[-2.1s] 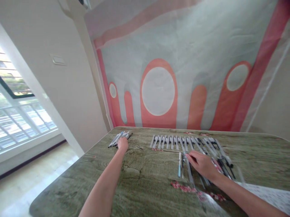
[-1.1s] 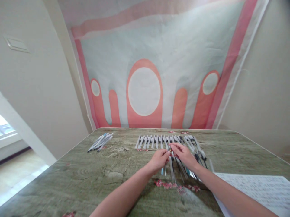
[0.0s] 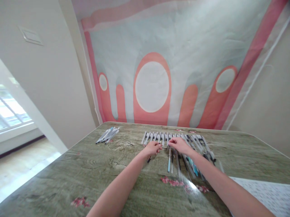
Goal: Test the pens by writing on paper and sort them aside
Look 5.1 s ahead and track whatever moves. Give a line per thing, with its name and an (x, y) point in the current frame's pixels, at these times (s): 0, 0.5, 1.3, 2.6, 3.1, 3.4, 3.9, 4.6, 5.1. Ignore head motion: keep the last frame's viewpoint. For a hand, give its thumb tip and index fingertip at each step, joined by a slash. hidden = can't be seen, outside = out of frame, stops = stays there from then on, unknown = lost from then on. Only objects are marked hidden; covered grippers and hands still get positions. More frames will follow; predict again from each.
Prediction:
black pen: (152, 154) (154, 157) (158, 155) (160, 155) (160, 155) (160, 155) (158, 154) (157, 155) (161, 155)
left hand: (162, 146)/(163, 148) (165, 148)/(166, 151) (169, 147)/(169, 149) (167, 143)/(170, 148) (166, 143)/(170, 148) (166, 143)/(170, 148) (164, 144)/(165, 145) (164, 144)/(164, 146) (168, 145)/(168, 147)
right hand: (169, 144)/(169, 145) (169, 145)/(168, 146) (167, 143)/(167, 145) (167, 142)/(167, 137) (168, 142)/(168, 137) (168, 142)/(168, 138) (169, 146)/(170, 145) (169, 153)/(170, 152) (168, 141)/(168, 143)

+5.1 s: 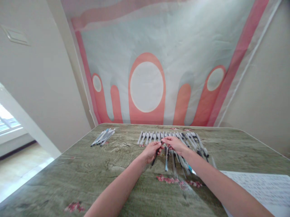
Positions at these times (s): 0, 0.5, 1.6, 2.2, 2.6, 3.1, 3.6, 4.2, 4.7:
black pen: (156, 154) (152, 158) (157, 159) (157, 160) (159, 160) (162, 160) stops
thin black pen refill: hidden (171, 136) (167, 156) (167, 155) (162, 155) (164, 159) (164, 160) hidden hidden
left hand: (162, 144)/(163, 146) (160, 145)/(159, 147) (160, 147)/(159, 150) (158, 149)/(156, 149) (158, 152)/(158, 148) (159, 153)/(161, 149) (160, 153)/(162, 150) (128, 135)/(128, 134) unknown
right hand: (163, 140)/(163, 142) (174, 130)/(174, 133) (166, 151)/(166, 151) (172, 160)/(172, 158) (167, 155)/(166, 155) (167, 154)/(165, 154) (167, 152)/(165, 154) (165, 150)/(166, 152) (164, 149)/(165, 152)

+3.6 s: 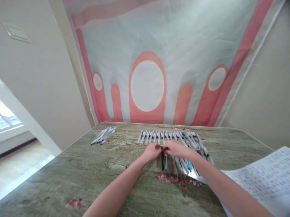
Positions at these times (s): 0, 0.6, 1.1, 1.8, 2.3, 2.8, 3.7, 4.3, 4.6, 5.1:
translucent white pen: hidden hidden hidden (158, 152) (155, 151) (150, 153) (149, 151) (150, 151) (153, 151) (154, 152)
left hand: (160, 152)/(161, 149) (128, 134)/(128, 133) unknown
right hand: (167, 152)/(165, 153) (164, 149)/(166, 151) (164, 149)/(165, 151) (165, 137)/(163, 140) (163, 140)/(161, 143) (165, 138)/(164, 141) (164, 140)/(162, 141) (163, 140)/(162, 142) (161, 142)/(160, 143) (163, 139)/(161, 141)

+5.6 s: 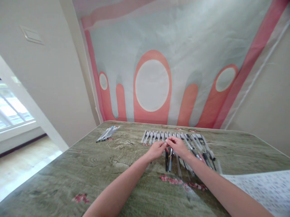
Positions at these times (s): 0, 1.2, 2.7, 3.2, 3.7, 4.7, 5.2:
translucent white pen: (158, 151) (153, 151) (161, 148) (160, 141) (157, 135) stops
left hand: (167, 144)/(168, 151) (160, 141)/(162, 146) (161, 135)/(166, 135) (156, 133)/(160, 133) (150, 130)/(151, 128) (148, 129)/(149, 131) (148, 129)/(149, 131)
right hand: (167, 141)/(167, 143) (165, 148)/(165, 149) (162, 146)/(160, 149) (164, 145)/(161, 150) (165, 141)/(166, 148) stops

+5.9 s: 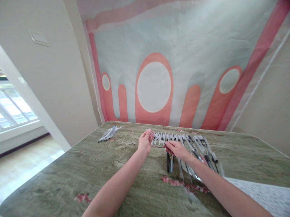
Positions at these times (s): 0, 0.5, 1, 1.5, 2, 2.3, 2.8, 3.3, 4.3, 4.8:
translucent white pen: (157, 137) (157, 137) (148, 132) (142, 130) (158, 143) (158, 150) (162, 161) stops
thin black pen refill: hidden hidden (156, 138) (156, 141) (160, 142) (162, 150) (164, 161) stops
left hand: (150, 130)/(150, 132) (150, 131)/(150, 133) (140, 126)/(140, 128) (136, 124)/(136, 126) (154, 134)/(154, 135) (158, 138)/(157, 139) (165, 150)/(164, 150) (163, 150)/(162, 145) (161, 150)/(162, 149) (127, 131)/(127, 130)
right hand: (167, 143)/(165, 148) (165, 146)/(166, 147) (167, 145)/(165, 146) (166, 153)/(168, 155) (165, 149)/(167, 152) (166, 151)/(165, 153) (168, 149)/(165, 149) (167, 152)/(167, 151) (167, 148)/(166, 149) (167, 147)/(166, 148)

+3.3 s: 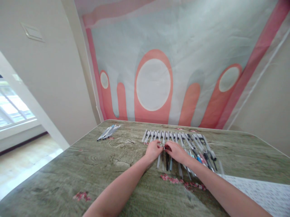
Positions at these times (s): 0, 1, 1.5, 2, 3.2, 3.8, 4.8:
translucent white pen: hidden hidden hidden (110, 131) (162, 145) (160, 147) (151, 148)
left hand: (162, 148)/(161, 143) (160, 148)/(161, 147) (126, 130)/(126, 128) (117, 132)/(116, 133) (165, 143)/(166, 149) (165, 145)/(168, 148) (159, 146)/(158, 146)
right hand: (166, 150)/(166, 149) (167, 146)/(166, 147) (167, 146)/(165, 147) (166, 146)/(165, 147) (168, 140)/(165, 143) (167, 141)/(165, 145) (169, 139)/(165, 141)

